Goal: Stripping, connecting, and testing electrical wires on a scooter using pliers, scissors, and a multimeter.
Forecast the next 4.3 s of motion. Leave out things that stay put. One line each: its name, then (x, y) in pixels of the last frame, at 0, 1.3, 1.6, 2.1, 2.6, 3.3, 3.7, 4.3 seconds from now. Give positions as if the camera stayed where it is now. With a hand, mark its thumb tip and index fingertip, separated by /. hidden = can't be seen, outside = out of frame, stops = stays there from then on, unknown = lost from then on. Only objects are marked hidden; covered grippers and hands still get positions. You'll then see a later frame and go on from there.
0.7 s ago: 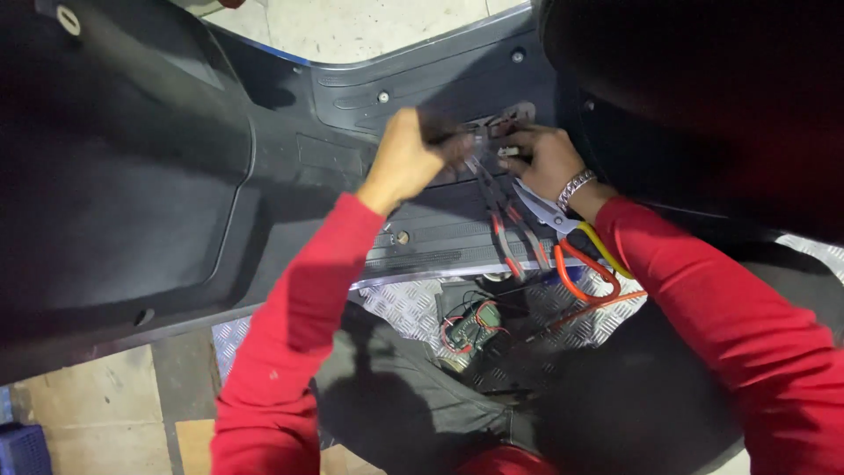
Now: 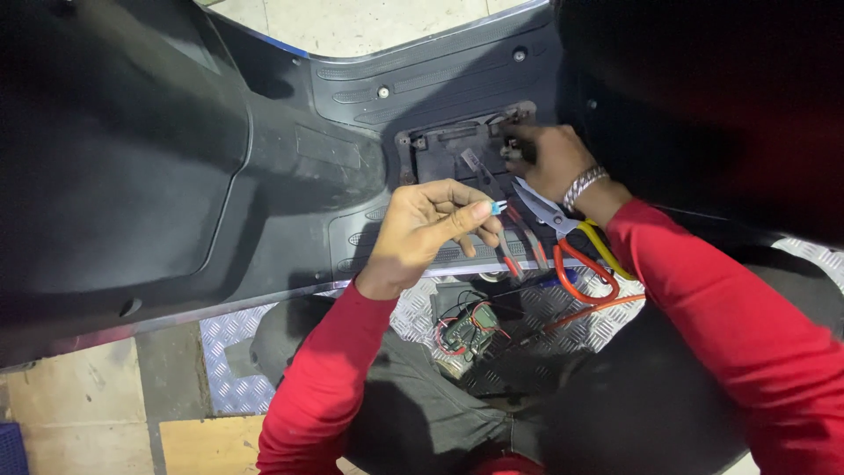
small blue blade fuse: (498, 207) (471, 219) (467, 213) (462, 207) (462, 210) hidden hidden hidden
white wired fuse holder: (512, 148) (486, 143) (486, 143) (486, 143) (486, 143) (502, 150) stops
left hand: (487, 208)/(495, 208) (469, 223)/(478, 219) (464, 218)/(474, 214) (458, 210)/(472, 206) (467, 215)/(472, 211) (444, 216)/(445, 209) (445, 219)/(449, 222) (443, 216)/(443, 210)
right hand: (508, 165)/(508, 137) (493, 226)/(492, 224) (488, 219)/(491, 212) (485, 209)/(481, 214) (479, 213)/(477, 218) (507, 168)/(515, 144) (514, 158)/(508, 144) (518, 158)/(512, 146)

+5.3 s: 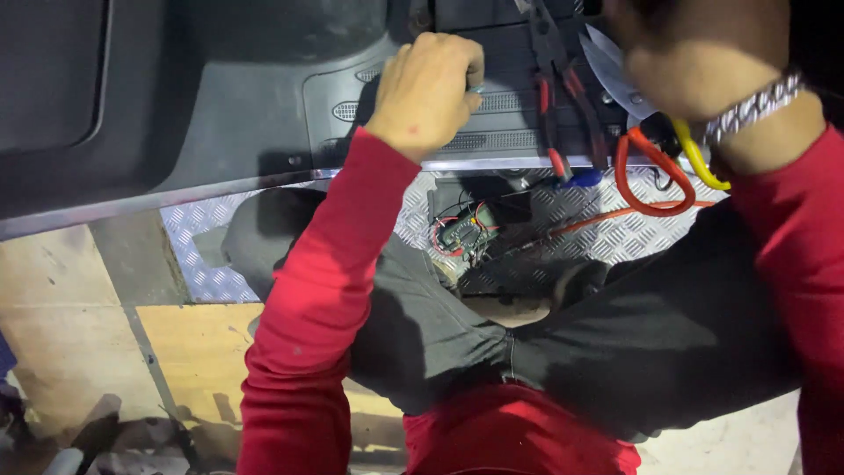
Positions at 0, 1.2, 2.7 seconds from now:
small blue blade fuse: (476, 90) (522, 70) hidden
scissors with orange and yellow handles: (645, 125) (692, 187) hidden
left hand: (475, 100)/(474, 85) outside unknown

